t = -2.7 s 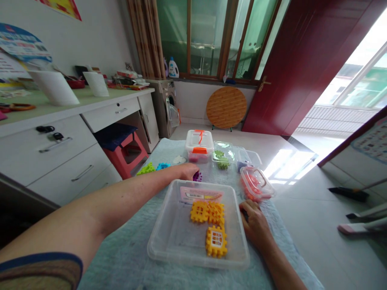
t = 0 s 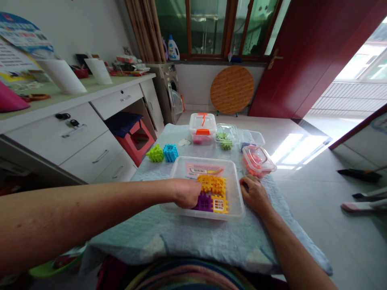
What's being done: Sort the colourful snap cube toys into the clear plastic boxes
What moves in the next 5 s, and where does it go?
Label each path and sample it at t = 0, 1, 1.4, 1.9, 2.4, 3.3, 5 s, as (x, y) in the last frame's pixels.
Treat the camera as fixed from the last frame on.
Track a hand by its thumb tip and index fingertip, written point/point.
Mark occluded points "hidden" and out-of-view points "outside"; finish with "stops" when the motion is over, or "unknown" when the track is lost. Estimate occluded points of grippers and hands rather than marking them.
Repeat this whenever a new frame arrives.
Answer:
blue lattice snap block: (171, 151) (171, 150) (173, 151) (174, 151) (172, 149) (197, 185) hidden
left hand: (193, 203)/(197, 204) (166, 158)/(175, 142) (167, 159)/(178, 143) (168, 159)/(178, 144) (167, 156)/(175, 145) (189, 193)/(196, 182) (192, 186)/(191, 184)

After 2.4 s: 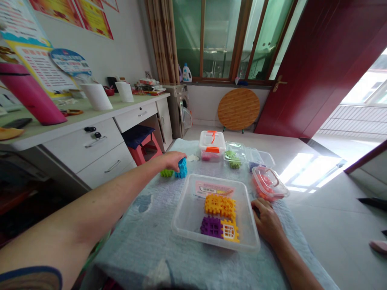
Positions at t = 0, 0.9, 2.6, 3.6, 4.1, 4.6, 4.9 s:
blue lattice snap block: (182, 164) (206, 205) hidden (198, 201) stops
blue flat-topped snap block: (181, 174) (181, 174) (181, 174) (184, 173) (185, 173) (186, 161) (198, 158)
left hand: (177, 172)/(185, 161) (199, 214)/(206, 202) (201, 206)/(200, 203) unknown

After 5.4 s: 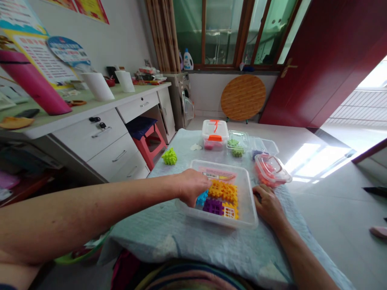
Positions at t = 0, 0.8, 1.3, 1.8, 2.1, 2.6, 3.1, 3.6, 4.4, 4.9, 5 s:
lime green snap block: (170, 155) (170, 155) (170, 155) (170, 155) (170, 155) (172, 155) (170, 153) (191, 152) (235, 200) (232, 200) (230, 200)
left hand: (196, 205)/(204, 195) (200, 206)/(208, 201) (202, 199)/(203, 204) (170, 150)/(176, 141) (165, 166)/(173, 146) (168, 163)/(176, 144) (168, 160)/(174, 143) (187, 164)/(200, 142) (232, 212)/(235, 194) (229, 214)/(238, 183) (231, 209)/(238, 179)

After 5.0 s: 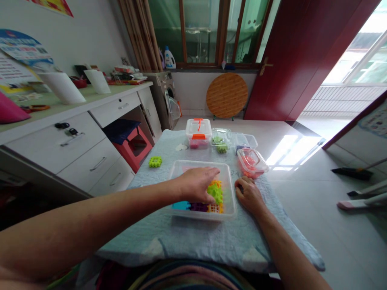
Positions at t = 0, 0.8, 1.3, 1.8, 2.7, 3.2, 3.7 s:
lime green window snap block: (155, 162) (156, 162) (157, 163) (184, 167) (204, 197) (200, 195) (200, 195)

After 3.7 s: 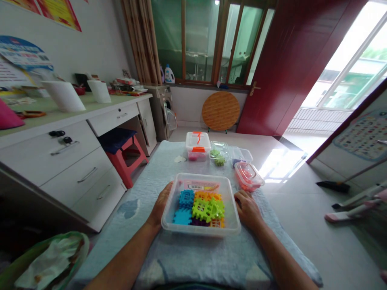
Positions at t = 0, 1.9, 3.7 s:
large clear plastic box: (201, 204) (192, 192) (194, 182)
purple snap block: (200, 222) (192, 211) (195, 201)
blue lattice snap block: (186, 199) (178, 185) (180, 180)
blue flat-topped snap block: (183, 217) (176, 209) (179, 199)
lime green snap block: (216, 209) (206, 197) (206, 188)
lime green window snap block: (202, 209) (192, 196) (194, 187)
left hand: (179, 187)/(184, 181) (171, 180)/(172, 183) (173, 178)/(174, 177)
right hand: (235, 200)/(234, 203) (212, 190)/(211, 195) (213, 178)/(212, 185)

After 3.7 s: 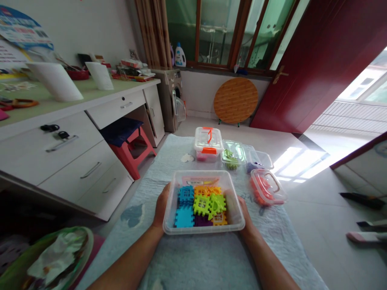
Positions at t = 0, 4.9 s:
large clear plastic box: (203, 202) (201, 181)
blue lattice snap block: (186, 196) (186, 178)
blue flat-topped snap block: (184, 217) (186, 193)
lime green snap block: (217, 205) (213, 187)
lime green window snap block: (202, 205) (200, 190)
left hand: (178, 191)/(180, 188) (177, 176)/(183, 164)
right hand: (227, 196)/(224, 204) (224, 185)/(215, 183)

